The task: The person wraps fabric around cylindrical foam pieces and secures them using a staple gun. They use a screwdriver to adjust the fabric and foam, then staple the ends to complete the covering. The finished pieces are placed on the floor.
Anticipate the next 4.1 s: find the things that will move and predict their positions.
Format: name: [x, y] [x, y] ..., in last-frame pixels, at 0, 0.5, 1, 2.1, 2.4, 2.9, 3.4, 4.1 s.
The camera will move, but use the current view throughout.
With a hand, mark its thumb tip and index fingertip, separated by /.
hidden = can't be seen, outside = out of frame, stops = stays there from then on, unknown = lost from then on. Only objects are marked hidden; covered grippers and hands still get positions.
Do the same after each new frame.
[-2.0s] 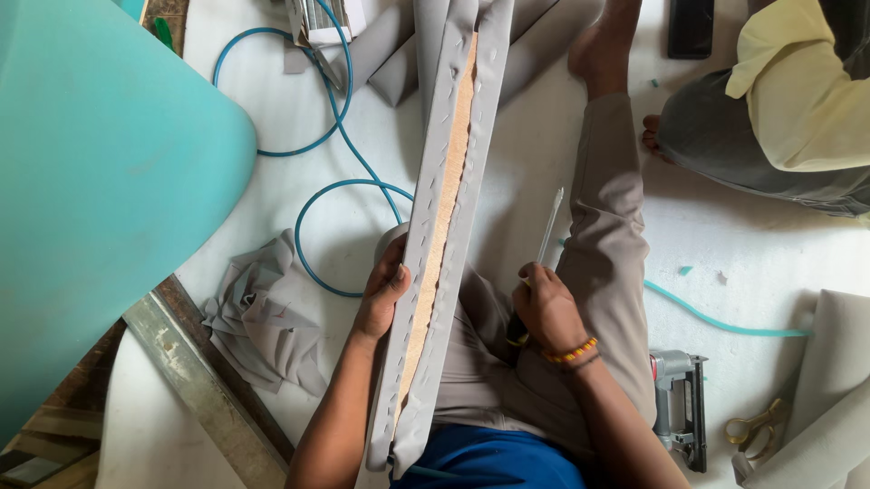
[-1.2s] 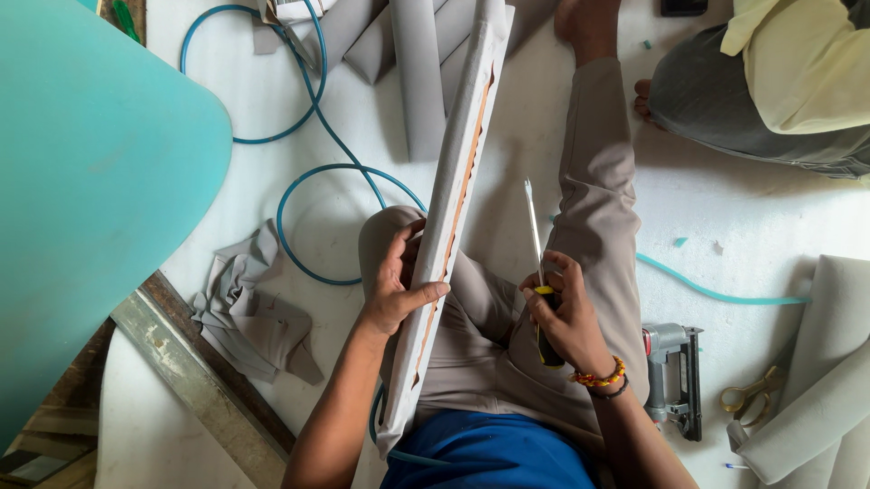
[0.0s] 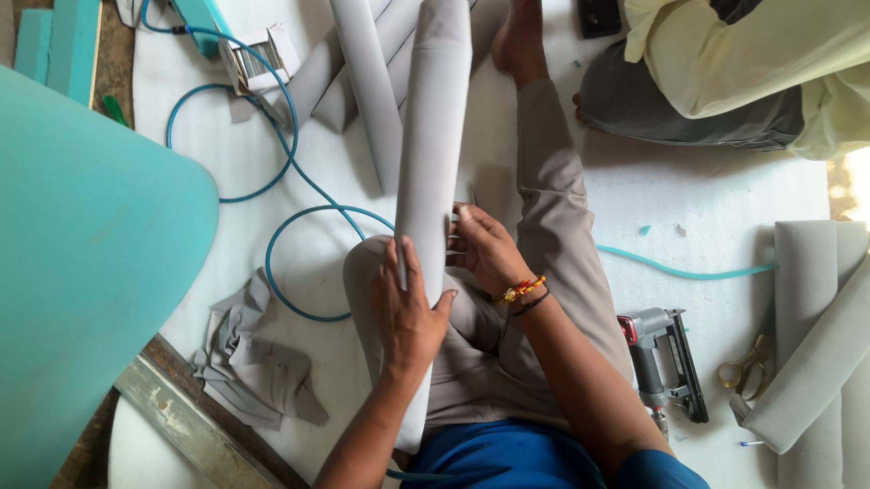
gray fabric-covered padded board: [427, 217] [454, 207] [487, 204] [438, 208] [426, 208] [444, 259] [455, 271] [455, 223]
left hand: [454, 291]/[404, 237] [477, 308]/[424, 261] [503, 312]/[481, 273] [429, 284]/[421, 251] [411, 270]/[414, 242] [446, 269]/[435, 239] [467, 303]/[435, 250] [442, 304]/[447, 245]
right hand: [468, 213]/[443, 211] [470, 221]/[451, 223] [469, 227]/[450, 235] [473, 222]/[441, 229] [458, 228]/[438, 234] [468, 239]/[471, 215] [458, 214]/[437, 197] [468, 172]/[443, 152]

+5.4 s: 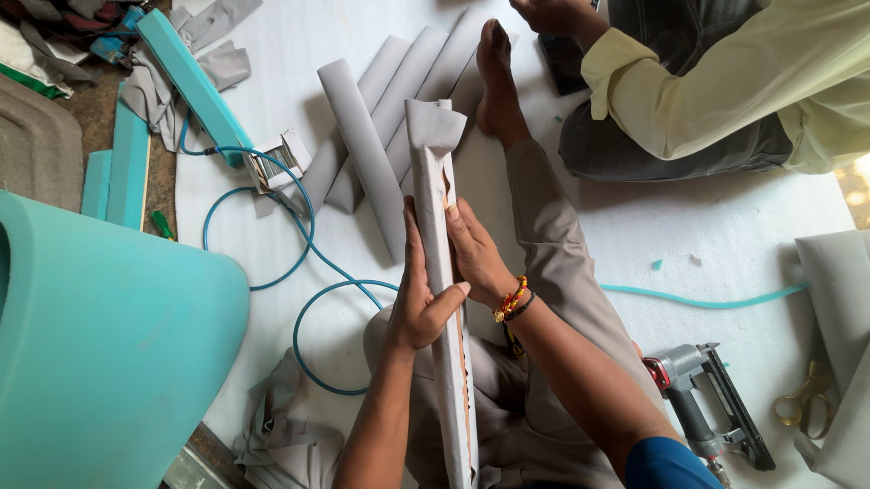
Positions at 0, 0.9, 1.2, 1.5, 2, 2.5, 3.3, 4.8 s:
gray fabric-covered padded board: [444, 299] [464, 282] [449, 284] [447, 295] [455, 311] [467, 330] [463, 331] [465, 312]
screwdriver with black and yellow handle: [511, 337] [511, 337] [511, 337] [511, 337] [511, 337] [511, 337] [511, 337] [467, 246]
left hand: [460, 290]/[407, 204] [497, 371]/[463, 304] [486, 358]/[455, 301] [472, 356]/[458, 308] [485, 349]/[455, 296] [481, 314]/[464, 282] [447, 300]/[466, 294] [462, 296]/[462, 296]
right hand: [453, 211]/[434, 215] [472, 174]/[440, 193] [474, 216]/[445, 209] [468, 259]/[451, 250] [463, 280]/[446, 263] [469, 272]/[455, 269] [470, 273]/[471, 264] [516, 358]/[515, 323]

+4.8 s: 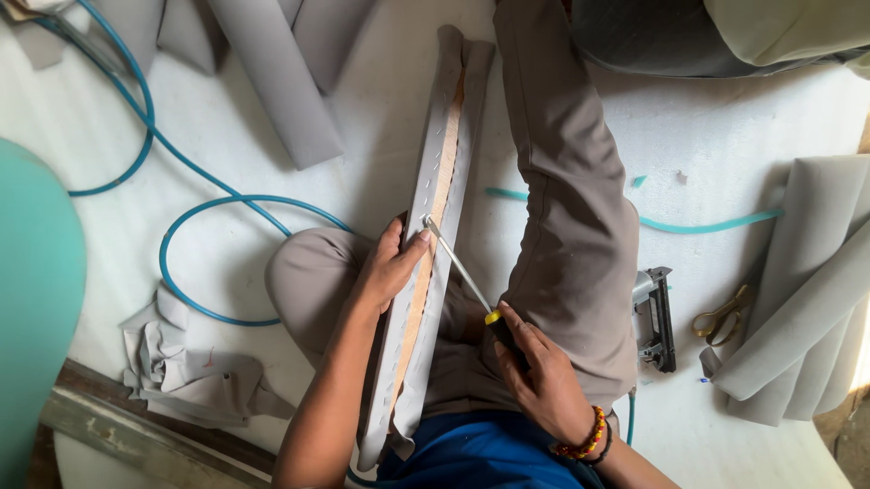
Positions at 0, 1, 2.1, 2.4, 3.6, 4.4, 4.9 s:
gray fabric-covered padded board: [427, 247] [435, 247] [438, 237] [439, 235] [439, 231] stops
screwdriver with black and yellow handle: [492, 315] [509, 307] [494, 281] [496, 284] [491, 285] [482, 278] [473, 293]
left hand: [427, 233]/[422, 217] [421, 213]/[393, 175] [448, 239]/[430, 224] [451, 239]/[425, 224] [449, 239]/[425, 222] [453, 238]/[426, 238] [449, 238]/[424, 239]
right hand: [500, 351]/[501, 304] [507, 361]/[507, 312] [512, 348]/[506, 305] [509, 358]/[512, 310] [514, 345]/[508, 313] [499, 342]/[499, 302] [486, 343]/[481, 318]

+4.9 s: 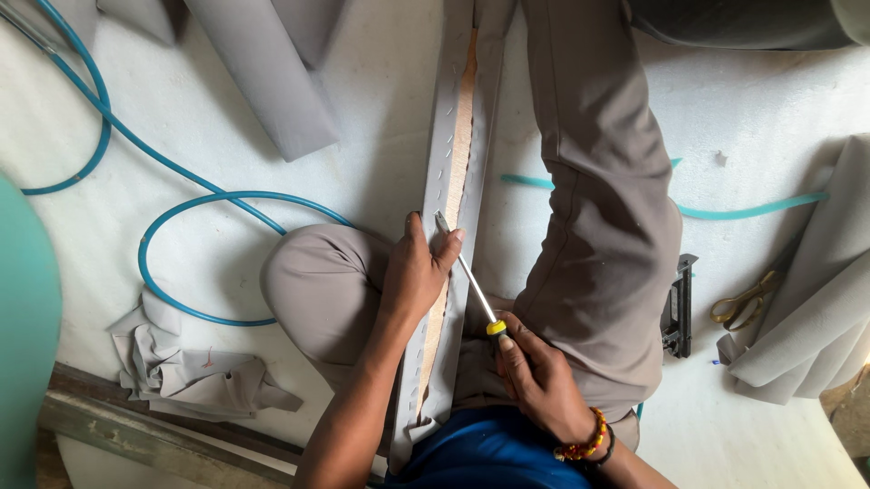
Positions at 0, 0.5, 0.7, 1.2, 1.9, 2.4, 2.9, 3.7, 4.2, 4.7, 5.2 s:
gray fabric-covered padded board: [447, 220] [445, 242] [447, 255] [448, 267] [445, 273] [445, 248] [437, 253] [436, 275] [475, 291] stops
screwdriver with black and yellow handle: [495, 327] [483, 321] [485, 318] [484, 316] [481, 307] [476, 263] [463, 257] [470, 284] [476, 312] [479, 314] [472, 306]
left hand: [459, 234]/[430, 233] [458, 229]/[428, 225] [459, 227]/[427, 220] [462, 222]/[422, 203] [462, 213]/[418, 190] [453, 193]/[421, 173] [447, 181]/[409, 155] [451, 197]/[403, 164] [415, 198]/[426, 195] outside outside
right hand: [502, 346]/[495, 316] [492, 343]/[490, 307] [489, 345]/[491, 314] [487, 345]/[494, 314] [481, 335]/[492, 308] [478, 288]/[492, 257] [470, 271]/[474, 248] [491, 289]/[468, 310] [493, 326]/[472, 340] [488, 336]/[479, 340] [478, 335]/[474, 318]

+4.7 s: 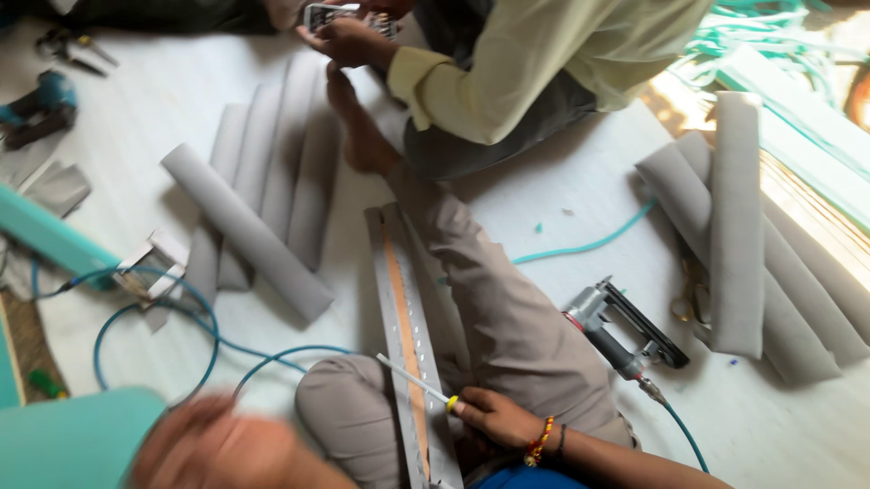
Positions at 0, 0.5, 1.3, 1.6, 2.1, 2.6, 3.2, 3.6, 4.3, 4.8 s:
gray fabric-covered padded board: [411, 353] [411, 353] [411, 354] [409, 351] [413, 334] [411, 320] [419, 327] [418, 324] [417, 319] [411, 325]
screwdriver with black and yellow handle: [451, 403] [450, 405] [534, 240] [533, 245] [527, 237] stops
left hand: [251, 373]/[238, 350] [502, 336]/[491, 281] [406, 348]/[383, 317] [411, 357]/[373, 325] [424, 353]/[370, 330] [425, 357]/[376, 337] [430, 348]/[374, 325] [420, 337]/[374, 302] [422, 352]/[371, 317] [440, 361]/[427, 326]
right hand: [454, 408]/[458, 422] [452, 417]/[454, 412] [530, 257]/[539, 245] [529, 265]/[537, 249] [416, 252]/[383, 238] [416, 361]/[379, 348] [371, 248]/[394, 235] [375, 246]/[378, 257] [384, 241]/[388, 253] [383, 244]/[373, 266]

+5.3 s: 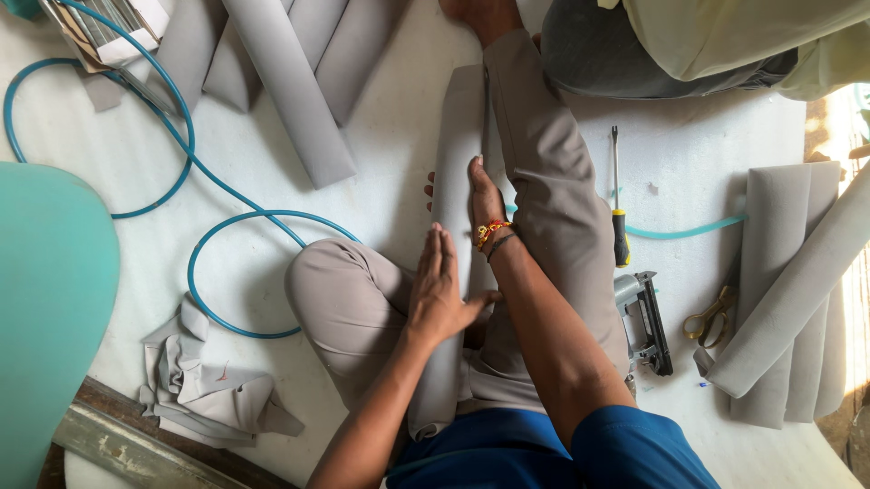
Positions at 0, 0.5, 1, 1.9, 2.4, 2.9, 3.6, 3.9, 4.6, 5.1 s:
gray fabric-covered padded board: [453, 251] [444, 269] [445, 270] [442, 257] [468, 278] [476, 298] [453, 282] [468, 289] [462, 276] [468, 297]
left hand: [495, 293]/[439, 229] [503, 255]/[476, 198] [509, 190]/[454, 141] [436, 208]/[451, 184] [449, 294]/[449, 206] [486, 377]/[455, 240] [438, 333]/[434, 228] [461, 324]/[443, 243] [480, 314]/[438, 231] [437, 302]/[451, 234]
right hand: [480, 156]/[444, 164] [482, 177]/[447, 171] [491, 181]/[458, 159] [487, 157]/[471, 149] [495, 213]/[510, 144] [457, 286]/[499, 201] [588, 149]/[561, 71] [535, 100]/[471, 43] [602, 167]/[563, 87] [459, 314]/[528, 204]

